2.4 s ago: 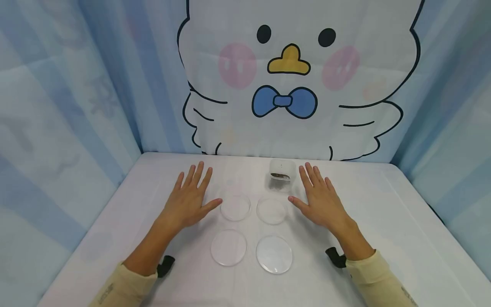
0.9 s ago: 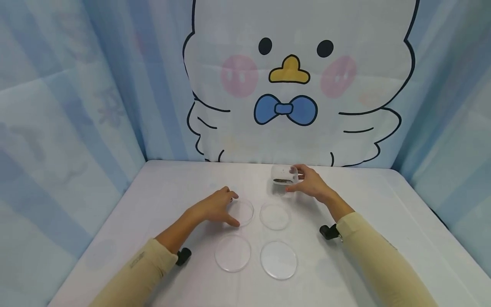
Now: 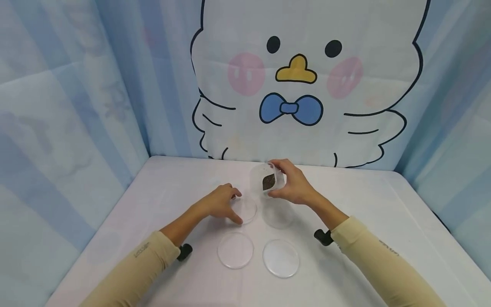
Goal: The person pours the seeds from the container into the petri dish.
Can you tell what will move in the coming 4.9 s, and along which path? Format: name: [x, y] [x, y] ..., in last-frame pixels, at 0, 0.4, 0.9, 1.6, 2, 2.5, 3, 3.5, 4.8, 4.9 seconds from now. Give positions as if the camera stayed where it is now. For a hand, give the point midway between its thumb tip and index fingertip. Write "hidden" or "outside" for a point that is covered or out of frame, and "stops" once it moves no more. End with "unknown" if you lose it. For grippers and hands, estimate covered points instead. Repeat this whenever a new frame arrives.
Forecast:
clear square plastic seed container: [267, 178] [261, 185] [256, 189] [253, 190] [253, 190] stops
right hand: [271, 178] [263, 183] [258, 186] [255, 189] [253, 190] [251, 191] stops

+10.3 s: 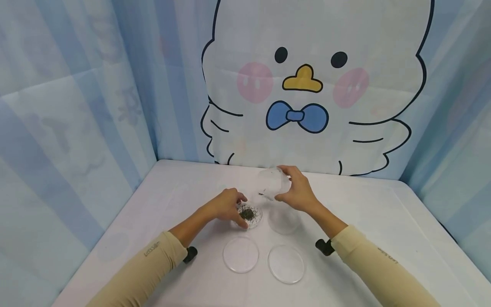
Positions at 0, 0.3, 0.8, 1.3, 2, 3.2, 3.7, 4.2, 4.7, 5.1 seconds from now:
clear square plastic seed container: [273, 183] [281, 184] stops
clear round petri dish lid: [241, 254] [241, 254] [241, 254] [241, 254] [241, 254] [276, 223] [279, 206] [265, 202] [256, 204] [248, 211]
left hand: [249, 213] [249, 213] [249, 213] [249, 213] [249, 213] [250, 213] [249, 213] [249, 213] [248, 210] [238, 209]
right hand: [278, 182] [289, 182] [291, 185] [284, 194] [243, 254] [279, 207] [281, 194] [268, 195] [255, 200] [245, 206]

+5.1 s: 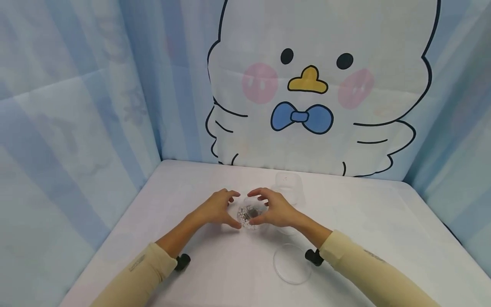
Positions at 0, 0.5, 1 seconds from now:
right hand: [250, 207] [244, 215] [245, 215]

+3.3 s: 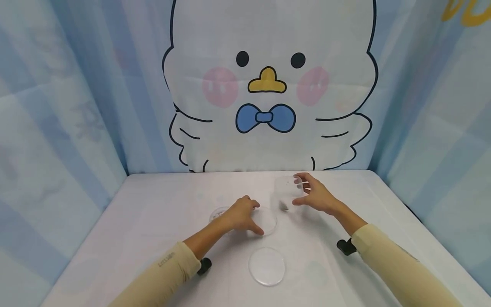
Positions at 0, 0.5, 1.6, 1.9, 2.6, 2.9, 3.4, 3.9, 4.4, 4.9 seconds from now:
clear square plastic seed container: [289, 193] [290, 199] [278, 203] [276, 202] stops
right hand: [294, 187] [291, 195] [276, 202] [273, 203] stops

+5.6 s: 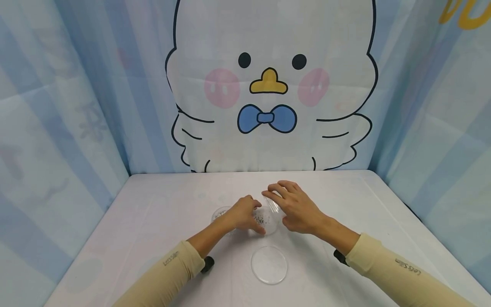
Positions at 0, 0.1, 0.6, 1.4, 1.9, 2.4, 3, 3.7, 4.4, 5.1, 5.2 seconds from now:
clear square plastic seed container: [276, 202] [276, 202] [276, 202] [276, 202] [275, 203] [270, 203] [266, 202] [271, 201] [280, 189] stops
right hand: [275, 204] [275, 205] [275, 204] [275, 205] [275, 206] [269, 205] [265, 205] [271, 202] [287, 183] [291, 183] [294, 185]

